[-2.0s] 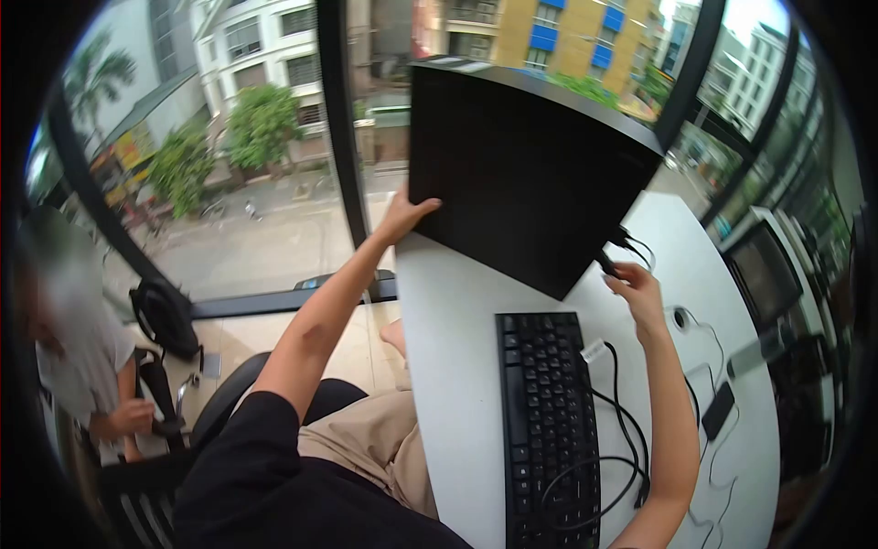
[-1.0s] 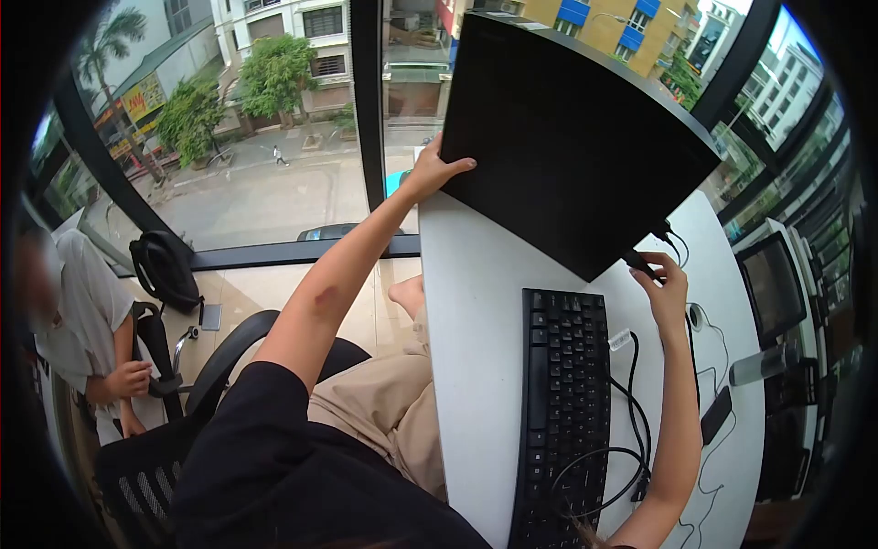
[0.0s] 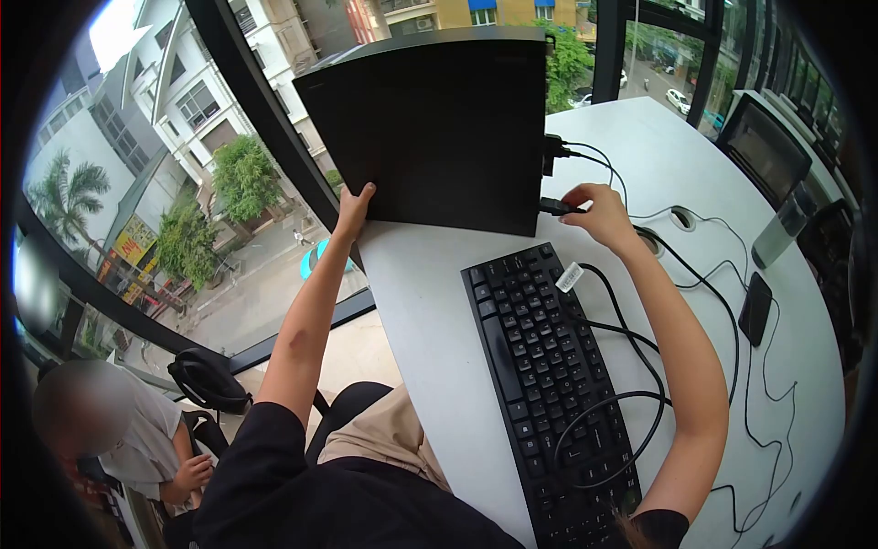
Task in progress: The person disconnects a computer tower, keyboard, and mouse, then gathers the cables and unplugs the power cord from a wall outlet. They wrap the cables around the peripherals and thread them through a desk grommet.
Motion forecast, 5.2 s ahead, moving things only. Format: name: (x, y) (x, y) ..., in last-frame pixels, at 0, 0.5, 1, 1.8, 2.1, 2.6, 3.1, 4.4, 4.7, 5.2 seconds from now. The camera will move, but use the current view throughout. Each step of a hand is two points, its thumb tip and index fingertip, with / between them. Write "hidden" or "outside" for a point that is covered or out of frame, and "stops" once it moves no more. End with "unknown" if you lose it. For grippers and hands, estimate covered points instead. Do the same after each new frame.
black computer tower: (436, 135) (434, 132) (431, 133) (458, 121) (456, 119) (463, 121) (464, 138) (449, 137) (449, 125) (449, 125)
black power cord: (645, 357) (650, 358) (640, 352) (598, 351) (551, 357) (511, 377) (511, 377) (511, 377) (614, 363) (645, 312)
left hand: (372, 182)/(364, 174) (372, 181)/(362, 175) (369, 179)/(359, 172) (382, 182)/(364, 166) (378, 185)/(357, 159) (381, 187)/(362, 159) (383, 228)/(359, 185) (396, 227)/(358, 191) (423, 342)/(400, 288) (434, 378)/(431, 345)
right hand: (566, 222)/(568, 205) (563, 219)/(565, 203) (555, 216)/(558, 201) (546, 210)/(552, 195) (521, 236)/(533, 212) (401, 198)/(476, 197) (437, 194)/(512, 179) (694, 324)/(696, 308) (690, 389)/(699, 386) (737, 322)/(737, 322)

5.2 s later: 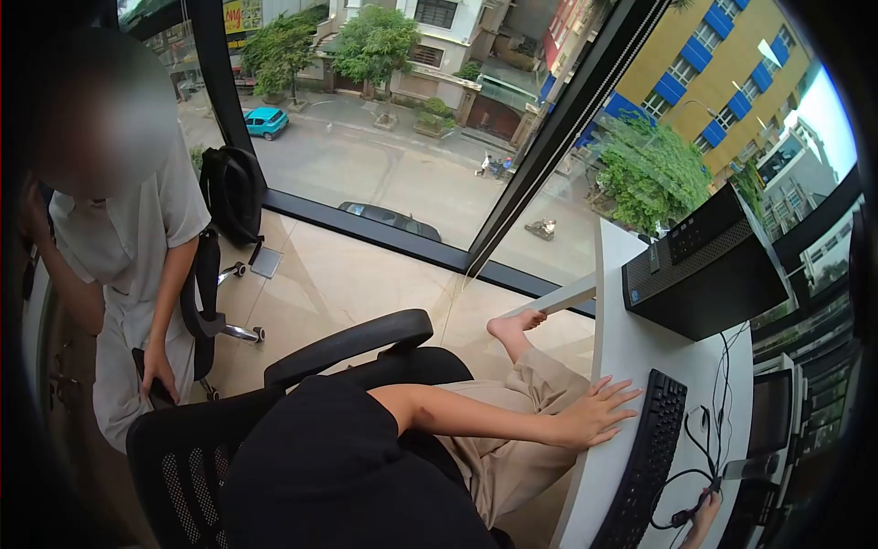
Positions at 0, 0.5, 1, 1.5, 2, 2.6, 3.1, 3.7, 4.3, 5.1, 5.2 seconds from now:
black power cord: (702, 460) (762, 433) (761, 431) (788, 396) (759, 425) (753, 480) (766, 479) (776, 454) (777, 418) (742, 448) (744, 445)
left hand: (615, 432)/(635, 413) (694, 479)/(704, 433) (751, 348)/(742, 372) (720, 285)/(722, 302) (678, 301)/(682, 316) (699, 427)/(706, 421) (763, 478)/(742, 487) (772, 434)/(758, 457) (755, 358)/(754, 378) (728, 413)/(707, 416) (728, 412)/(710, 418)
right hand: (707, 494)/(706, 494) (771, 461)/(769, 454) (742, 473)/(737, 469) (757, 513)/(753, 504) unknown

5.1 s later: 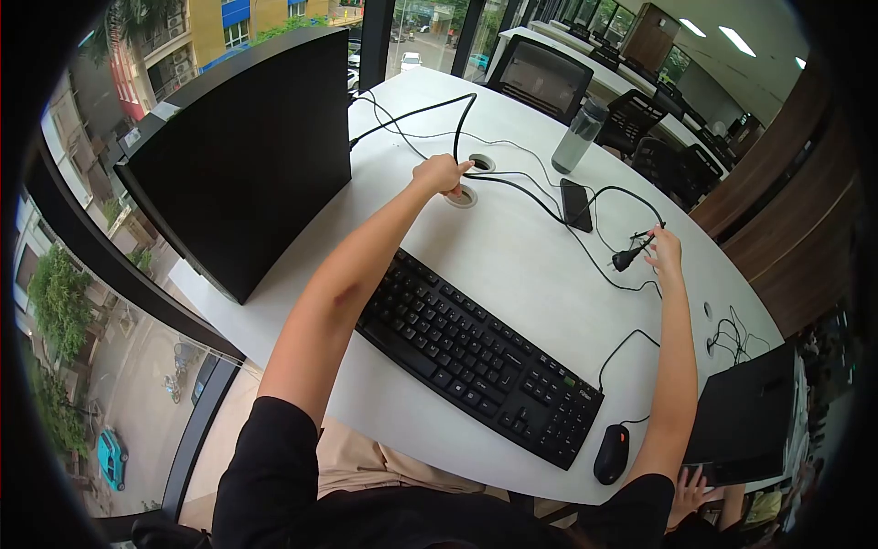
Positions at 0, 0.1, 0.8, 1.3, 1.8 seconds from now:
black power cord: (514, 185) (513, 182) (446, 164) (452, 159) (464, 153)
left hand: (470, 162)/(454, 193) (468, 161)/(460, 190) (397, 500)/(413, 493) (363, 350)/(381, 323) (445, 152)/(447, 154)
right hand: (658, 223)/(649, 232) (656, 225)/(653, 235) (521, 181)/(511, 185) (508, 171)/(497, 175) (518, 164)/(513, 160)

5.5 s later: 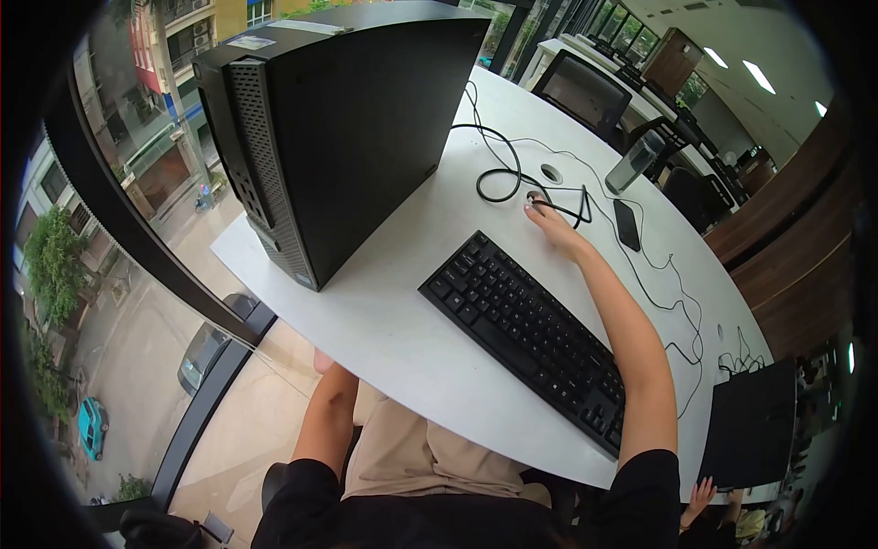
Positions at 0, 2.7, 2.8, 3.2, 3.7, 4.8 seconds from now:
black power cord: (519, 181) (500, 169) (500, 171) (501, 169) (496, 170) (353, 421)
right hand: (524, 211)/(538, 197) (541, 204)/(539, 195) (538, 202)/(542, 192) (527, 200)/(549, 193) (528, 198)/(555, 190) (361, 409)/(361, 410)

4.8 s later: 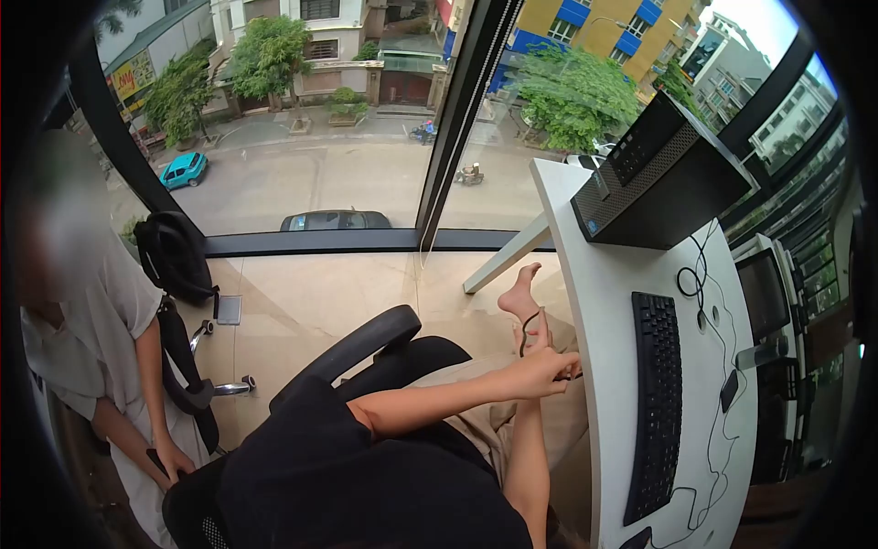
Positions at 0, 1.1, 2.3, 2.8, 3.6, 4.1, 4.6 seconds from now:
black power cord: (532, 327) (533, 394) (563, 308) (543, 344) (589, 357) (598, 359) (598, 357)
left hand: (565, 386)/(570, 372) (513, 282)/(519, 291) (545, 381)/(555, 364) (576, 375)/(582, 356) (505, 374)/(516, 363) (503, 381)/(508, 370) (499, 382)/(503, 372)
right hand: (536, 329)/(528, 332) (587, 461)/(568, 449) (569, 357)/(562, 358) (585, 353)/(576, 359) (640, 368)/(638, 377) (664, 373)/(656, 386) (672, 379)/(660, 388)

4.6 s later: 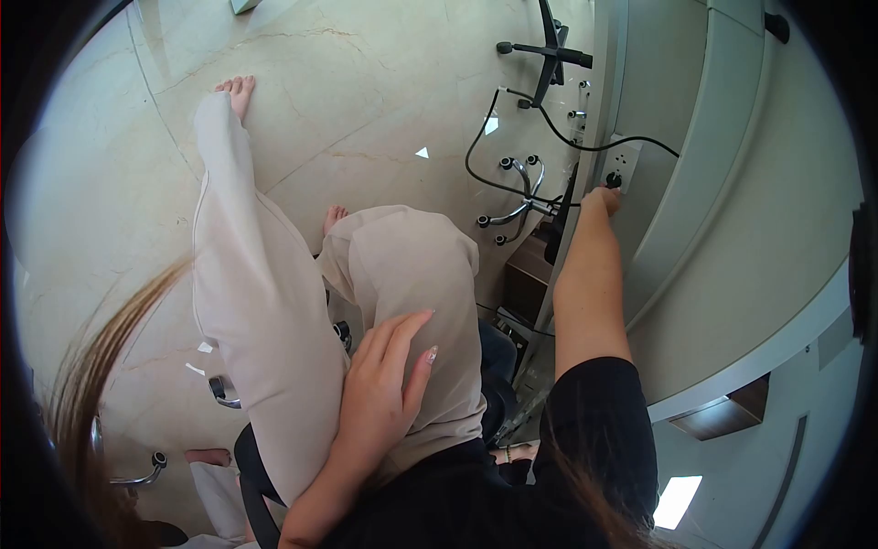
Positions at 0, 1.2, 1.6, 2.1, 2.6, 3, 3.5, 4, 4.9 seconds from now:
black power cord: (497, 99) (739, 148) stops
left hand: (428, 354)/(425, 318) (440, 340)/(439, 309) unknown
right hand: (621, 189)/(598, 188) (565, 151)/(586, 162) unknown

